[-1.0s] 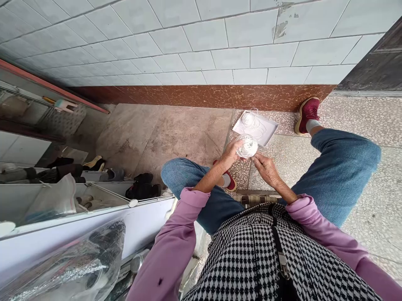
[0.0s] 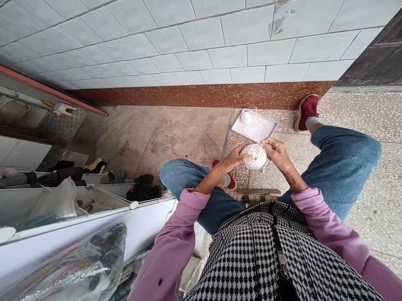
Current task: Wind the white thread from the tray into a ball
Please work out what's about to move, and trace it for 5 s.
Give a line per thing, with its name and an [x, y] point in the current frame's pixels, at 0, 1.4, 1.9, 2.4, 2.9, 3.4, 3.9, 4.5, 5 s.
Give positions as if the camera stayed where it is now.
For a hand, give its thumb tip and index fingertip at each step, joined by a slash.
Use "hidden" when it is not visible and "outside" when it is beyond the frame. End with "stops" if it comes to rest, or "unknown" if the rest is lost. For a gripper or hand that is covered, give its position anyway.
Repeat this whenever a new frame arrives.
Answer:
white thread ball: [254, 156] [252, 154] [244, 145] [254, 159] [254, 162] [246, 148] [243, 146] [245, 145] [252, 156]
left hand: [252, 157]/[257, 147] [248, 153]/[254, 144] [251, 150]/[244, 135] [255, 162]/[259, 151] [258, 169]/[259, 152] [240, 138]/[247, 141] [243, 139]/[242, 136] [253, 149]/[247, 136] [256, 154]/[257, 147]
right hand: [258, 144]/[261, 150] [257, 145]/[262, 154] [245, 164]/[248, 173] [261, 150]/[267, 156] [252, 147]/[259, 154] [252, 149]/[259, 158] [247, 159]/[245, 162] [246, 164]/[248, 170] [256, 155]/[258, 162]

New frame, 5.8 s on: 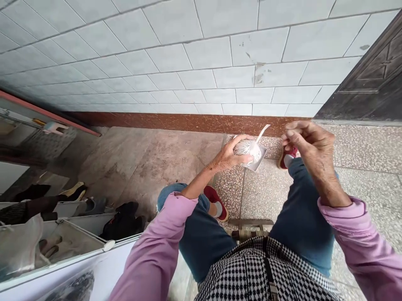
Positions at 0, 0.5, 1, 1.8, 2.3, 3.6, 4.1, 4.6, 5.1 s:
white thread ball: [247, 151] [244, 136] [243, 140] [246, 147] [242, 155] [246, 149] stops
left hand: [252, 158]/[253, 141] [249, 145]/[250, 126] [244, 155]/[248, 128] [242, 155]/[253, 135] [240, 162]/[254, 142] [246, 143]/[250, 139] [244, 142]/[249, 138] [245, 145]/[250, 139] [245, 148]/[250, 140]
right hand: [285, 132]/[283, 130] [256, 131]/[256, 135] [256, 138]/[253, 141] [255, 141]/[251, 142] [254, 152]/[255, 156] [260, 148]/[258, 148] [260, 143]/[255, 143] [260, 142]/[257, 143] [260, 144]/[252, 142]

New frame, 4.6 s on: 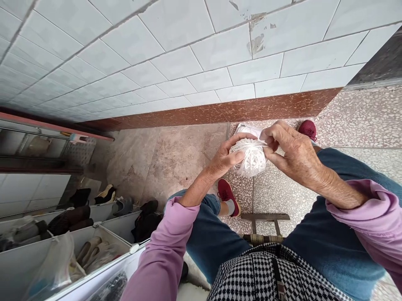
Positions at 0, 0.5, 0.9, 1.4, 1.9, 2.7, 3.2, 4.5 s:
white thread ball: [249, 157] [251, 158] [251, 157] [242, 155] [246, 158] [239, 154] [240, 157] [239, 152]
left hand: [244, 156]/[253, 140] [245, 159]/[253, 141] [243, 153]/[253, 140] [232, 150]/[245, 139] [234, 149]/[250, 139] [222, 146]/[244, 136] [223, 149]/[245, 137] [230, 143]/[241, 136]
right hand: [267, 146]/[263, 149] [266, 148]/[255, 147] [265, 145]/[253, 146] [263, 152]/[255, 148] [265, 149]/[259, 152] [258, 152]/[260, 155] [259, 157]/[261, 156] [264, 144]/[260, 143]

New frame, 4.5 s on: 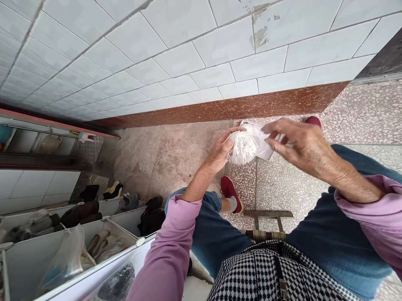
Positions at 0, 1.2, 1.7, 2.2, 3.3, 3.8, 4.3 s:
white thread ball: [242, 147] [265, 143] [272, 134] stops
smooth white thread ball: hidden [247, 129] [246, 130] [240, 124] [141, 154] [122, 176] [197, 133]
loose white thread strand: hidden hidden [256, 142] [256, 142] [297, 135] [252, 215] [268, 201]
left hand: [232, 138]/[244, 131] [260, 136]/[256, 136] [250, 137]/[244, 126] [241, 123]/[241, 121] [125, 151]/[137, 147] [118, 169]/[115, 174] [190, 125]/[193, 123]
right hand: [267, 139]/[263, 139] [313, 151]/[293, 152] unknown

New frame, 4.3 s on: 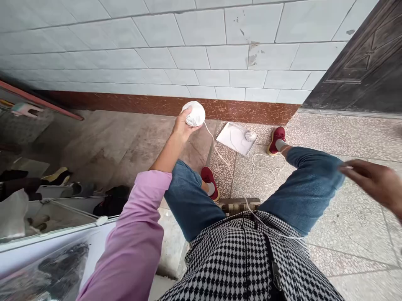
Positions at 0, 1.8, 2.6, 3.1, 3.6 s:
smooth white thread ball: [193, 114] [199, 122] [205, 128] [214, 139] [225, 138]
loose white thread strand: [242, 188] [246, 165] [231, 169] [278, 101] [290, 114]
left hand: [190, 104]/[190, 107] [198, 115]/[200, 116] [207, 123]/[204, 125] [222, 141]/[216, 136] [227, 145]/[226, 136]

